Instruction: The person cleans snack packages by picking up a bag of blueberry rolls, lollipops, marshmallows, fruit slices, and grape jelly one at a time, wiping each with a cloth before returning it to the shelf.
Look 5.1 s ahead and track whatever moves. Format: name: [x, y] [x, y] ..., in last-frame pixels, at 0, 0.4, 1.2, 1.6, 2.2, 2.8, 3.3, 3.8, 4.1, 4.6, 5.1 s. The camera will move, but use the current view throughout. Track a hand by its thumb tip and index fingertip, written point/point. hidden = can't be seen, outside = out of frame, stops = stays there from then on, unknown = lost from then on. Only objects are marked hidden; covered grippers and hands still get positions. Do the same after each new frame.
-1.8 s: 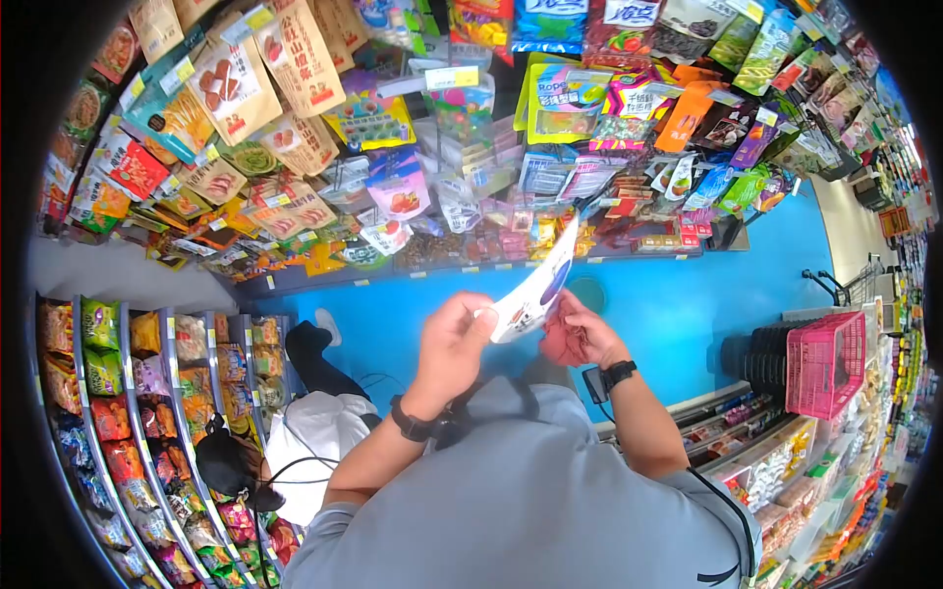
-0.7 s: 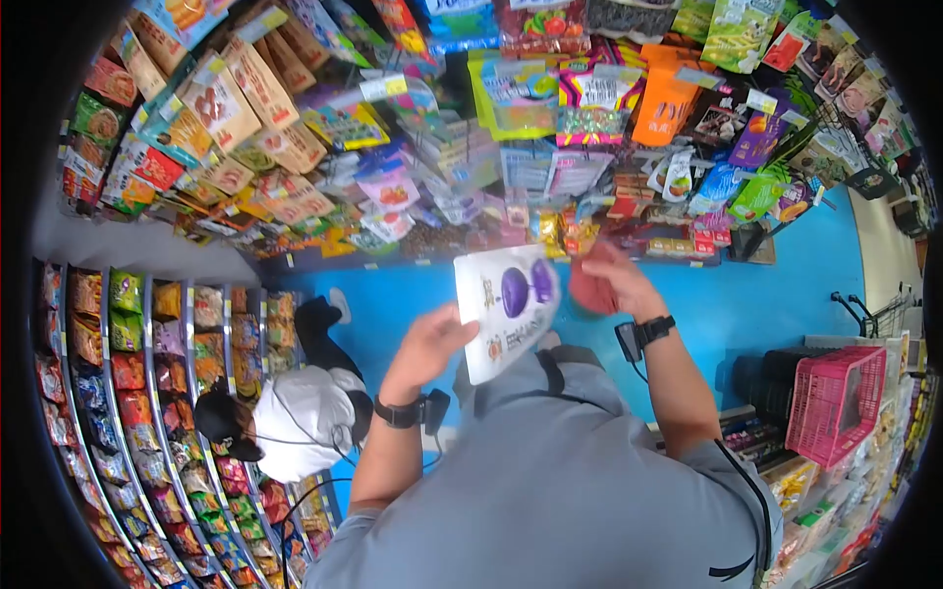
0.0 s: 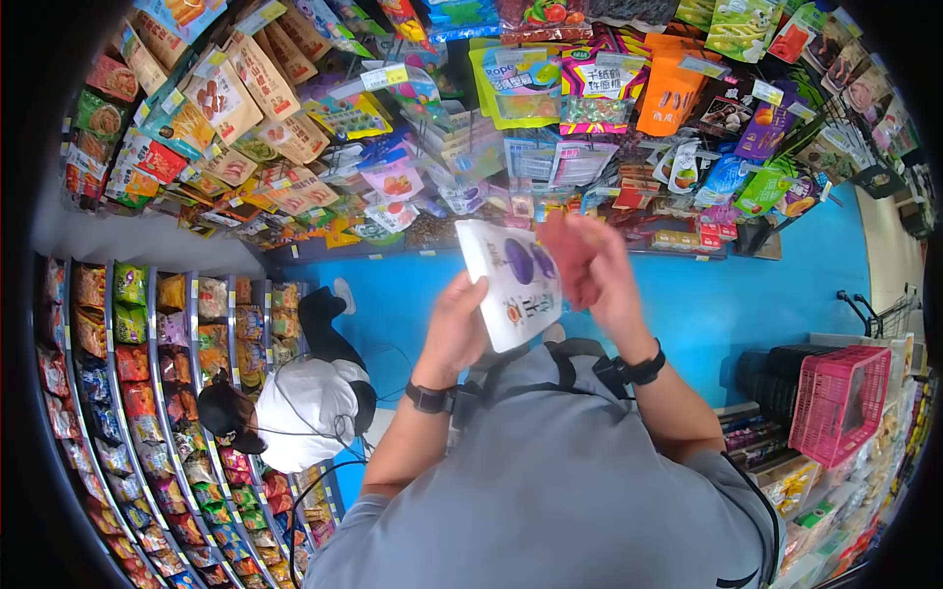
white grape jelly pouch: [511, 283] [514, 286] [513, 334] [518, 331] [541, 248] [487, 290] [471, 279] [487, 270] [479, 228] [479, 241] [481, 157]
red cleaning cloth: [567, 258] [542, 267] [503, 276] [509, 277] [503, 315] [496, 251] [495, 266] [531, 258] [494, 300] [525, 273] [553, 271]
left hand: [485, 278]/[502, 262] [506, 284]/[529, 263] [499, 315]/[524, 299] [502, 297]/[519, 290] [499, 281]/[511, 286] [465, 280]/[488, 277] [444, 275]/[473, 248] [447, 262]/[477, 229] [455, 238]/[487, 212] [429, 233]/[469, 199] [434, 268]/[466, 193]
right hand: [592, 254]/[575, 225] [526, 309]/[534, 243] [506, 297]/[499, 228] [514, 315]/[504, 265] [496, 382]/[486, 301] [495, 287]/[491, 207] [503, 308]/[488, 215] [555, 226]/[511, 202] [516, 362]/[479, 258] [522, 223]/[473, 223] [553, 223]/[541, 206]

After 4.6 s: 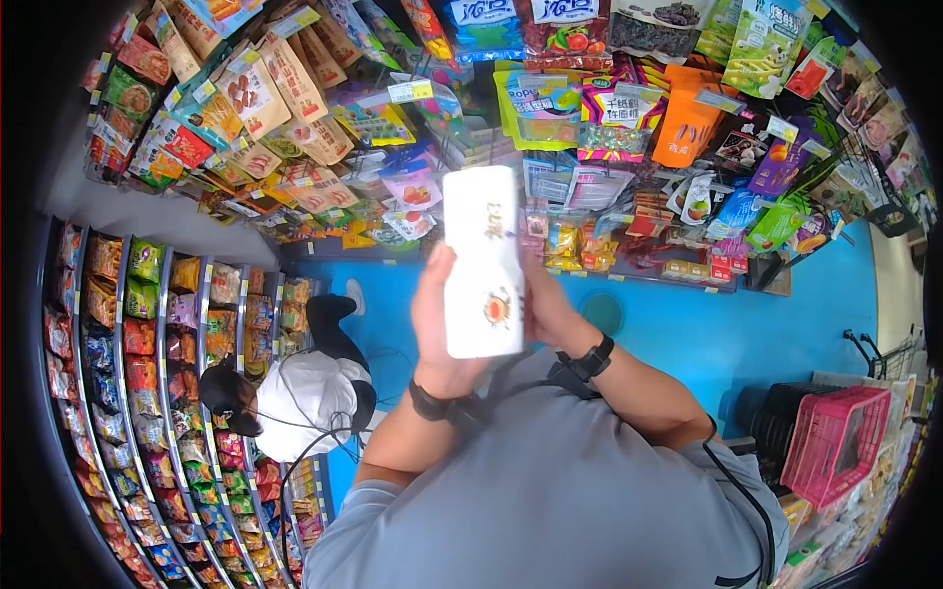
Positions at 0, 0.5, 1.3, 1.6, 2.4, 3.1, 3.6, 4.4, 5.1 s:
white grape jelly pouch: [483, 262] [495, 180] [630, 216] [566, 222] [502, 204] [496, 215] [486, 210] [494, 204] [518, 206]
red cleaning cloth: [528, 294] [554, 295] [644, 275] [627, 266] [563, 282] [615, 260] [587, 305] [617, 274] [632, 265]
left hand: [438, 251]/[478, 222] [439, 284]/[475, 216] [575, 260]/[576, 259] [546, 237]/[550, 227] [496, 247]/[501, 231] [520, 284]/[524, 281] [503, 268]/[509, 247] [519, 290]/[535, 268] [494, 253]/[514, 226]
right hand: [528, 247]/[483, 242] [558, 249]/[549, 231] [642, 244]/[642, 228] [618, 248]/[623, 231] [560, 285]/[560, 256] [628, 221]/[614, 202] [580, 291]/[565, 278] [615, 231]/[615, 213] [652, 240]/[630, 230]

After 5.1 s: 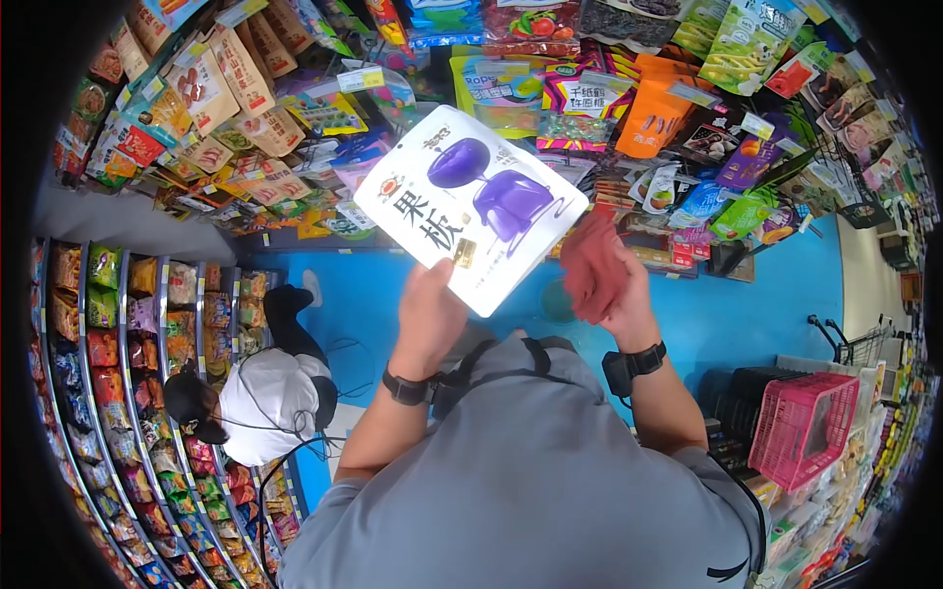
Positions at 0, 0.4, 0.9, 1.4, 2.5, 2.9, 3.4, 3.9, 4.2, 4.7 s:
white grape jelly pouch: [470, 208] [523, 207] [489, 223] [516, 248] [436, 278] [373, 240] [295, 214] [298, 220] [321, 237] [331, 259]
red cleaning cloth: [592, 265] [602, 284] [540, 262] [541, 254] [440, 217] [356, 231] [291, 246] [297, 233] [306, 218] [298, 209]
left hand: [444, 260]/[466, 228] [504, 275]/[510, 254] [479, 273]/[471, 218] [539, 357]/[498, 231] [363, 288]/[433, 258] [298, 251]/[378, 220] [243, 231]/[315, 206] [244, 230]/[305, 203] [294, 243]/[327, 229] [309, 266]/[334, 256]
right hand: [615, 240]/[591, 228] [632, 229]/[584, 203] [562, 241]/[528, 212] [560, 228]/[536, 193] [442, 247]/[432, 198] [354, 260]/[349, 212] [288, 285]/[285, 238] [286, 265]/[304, 209] [302, 243]/[299, 208] [297, 242]/[296, 206]

